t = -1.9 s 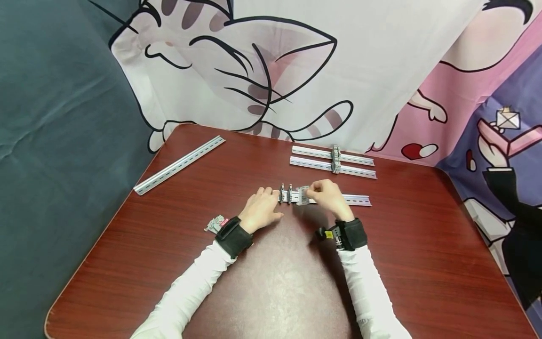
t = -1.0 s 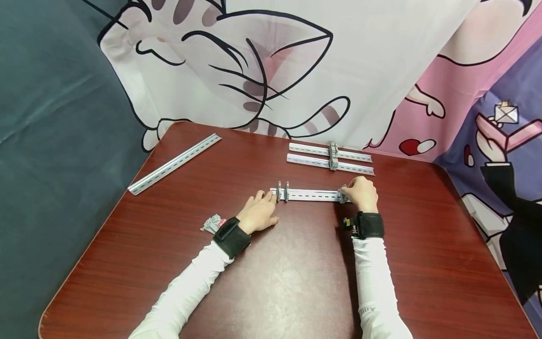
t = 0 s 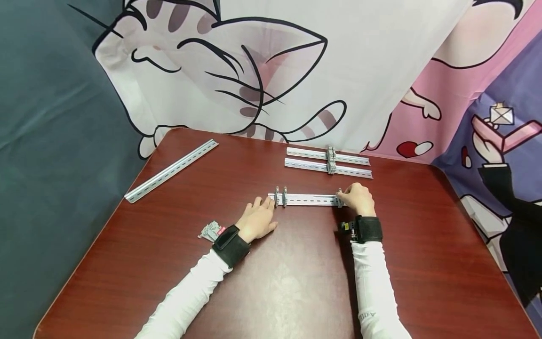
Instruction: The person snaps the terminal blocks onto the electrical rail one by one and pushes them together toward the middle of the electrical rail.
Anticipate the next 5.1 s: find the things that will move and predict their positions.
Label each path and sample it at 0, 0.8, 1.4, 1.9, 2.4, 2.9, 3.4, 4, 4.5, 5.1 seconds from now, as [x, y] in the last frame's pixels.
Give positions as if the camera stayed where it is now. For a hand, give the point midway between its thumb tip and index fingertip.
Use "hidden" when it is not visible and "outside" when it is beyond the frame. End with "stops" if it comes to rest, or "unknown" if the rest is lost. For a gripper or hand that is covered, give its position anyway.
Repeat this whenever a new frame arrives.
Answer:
gray terminal block: [340, 199] [327, 197] [322, 196] stops
gray terminal block: [285, 197] [285, 197] [285, 197] [285, 197] [284, 194] [289, 194] [293, 195] [299, 195] [308, 195] [314, 195]
right hand: [335, 198] [321, 201] [317, 200] [296, 194] [279, 204] [284, 203] [289, 204] [295, 203] [303, 202] [310, 202]

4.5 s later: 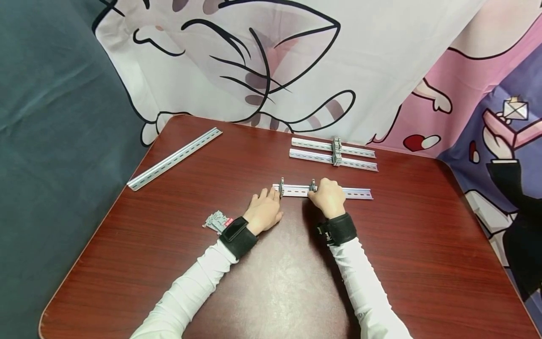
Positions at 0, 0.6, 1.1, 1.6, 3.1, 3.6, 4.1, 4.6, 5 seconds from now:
gray terminal block: [313, 187] [320, 188] [323, 188] stops
right hand: [308, 195] [316, 195] [319, 193] [321, 193] [273, 192] [273, 192] [272, 192] [275, 193] [281, 194]

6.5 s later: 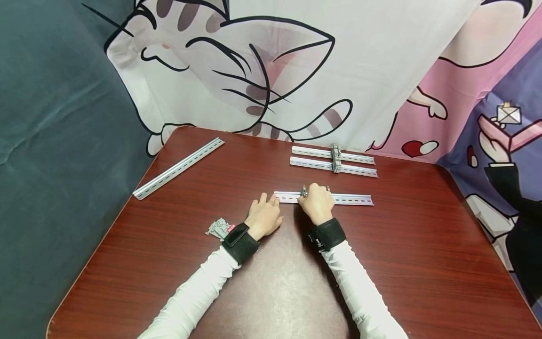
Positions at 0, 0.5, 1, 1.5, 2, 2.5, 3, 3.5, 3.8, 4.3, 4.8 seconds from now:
gray terminal block: [304, 192] [307, 193] [313, 192] [316, 193] [320, 193] [322, 193] stops
right hand: [298, 199] [302, 200] [309, 199] [312, 199] [315, 198] [320, 197] stops

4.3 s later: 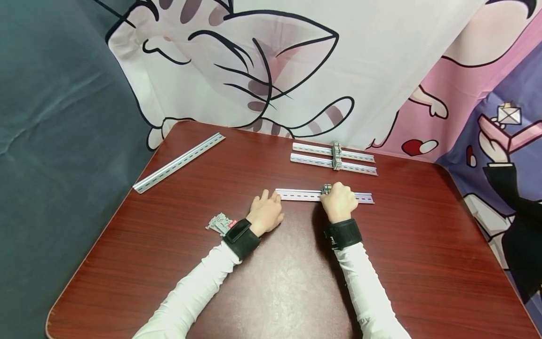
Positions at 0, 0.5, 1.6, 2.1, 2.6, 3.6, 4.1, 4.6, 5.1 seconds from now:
slotted metal rail: [324, 197] [324, 197] [335, 189] [336, 181] stops
slotted metal rail: [180, 163] [180, 163] [180, 163] [180, 163] [180, 163] [192, 169] [204, 176] [227, 184] [253, 192]
gray terminal block: [329, 191] [329, 191] [339, 183] [340, 176] hidden hidden [342, 176] stops
gray terminal block: [327, 191] [327, 191] [337, 183] [338, 176] hidden hidden [339, 176] stops
gray terminal block: [324, 191] [325, 191] [335, 183] [336, 176] hidden hidden [337, 175] stops
left hand: [275, 205] [277, 204] [246, 212] [230, 215] [198, 167] [211, 171] [223, 182] [245, 194] [269, 204]
right hand: [323, 196] [323, 196] [331, 187] [333, 179] [333, 176] [331, 179] [336, 177] [325, 181] [311, 188]

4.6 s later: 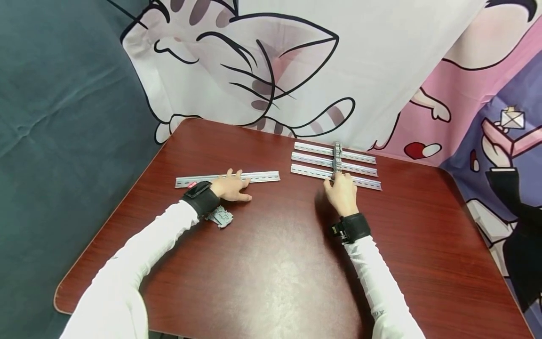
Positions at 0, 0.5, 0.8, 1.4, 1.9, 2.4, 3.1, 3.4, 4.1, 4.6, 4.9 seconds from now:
slotted metal rail: [228, 179] [252, 187] [263, 192] [268, 195] [277, 200] [289, 202] [305, 208] stops
gray terminal block: hidden hidden hidden hidden hidden hidden hidden [222, 216] [230, 214] [269, 208] [268, 207]
left hand: [244, 189] [267, 199] [276, 204] [282, 208] [292, 212] [306, 217] [254, 199] [218, 218] [226, 216] [265, 211] [263, 208]
right hand: [322, 180] [308, 186] [307, 187] [309, 188] [301, 196] [313, 202] [337, 209] [339, 210] [331, 207] [269, 204] [267, 204]

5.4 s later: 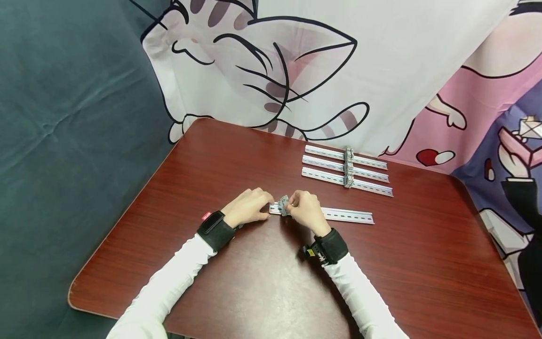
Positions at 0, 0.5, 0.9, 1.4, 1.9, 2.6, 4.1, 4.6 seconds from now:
gray terminal block: hidden hidden hidden hidden hidden hidden [257, 209] [267, 207]
left hand: [264, 211] [264, 217] [264, 217] [264, 214] [263, 214] [252, 213] [249, 211] [262, 207]
right hand: [282, 206] [275, 208] [270, 212] [272, 211] [271, 208] [270, 207] [262, 208] [264, 205]

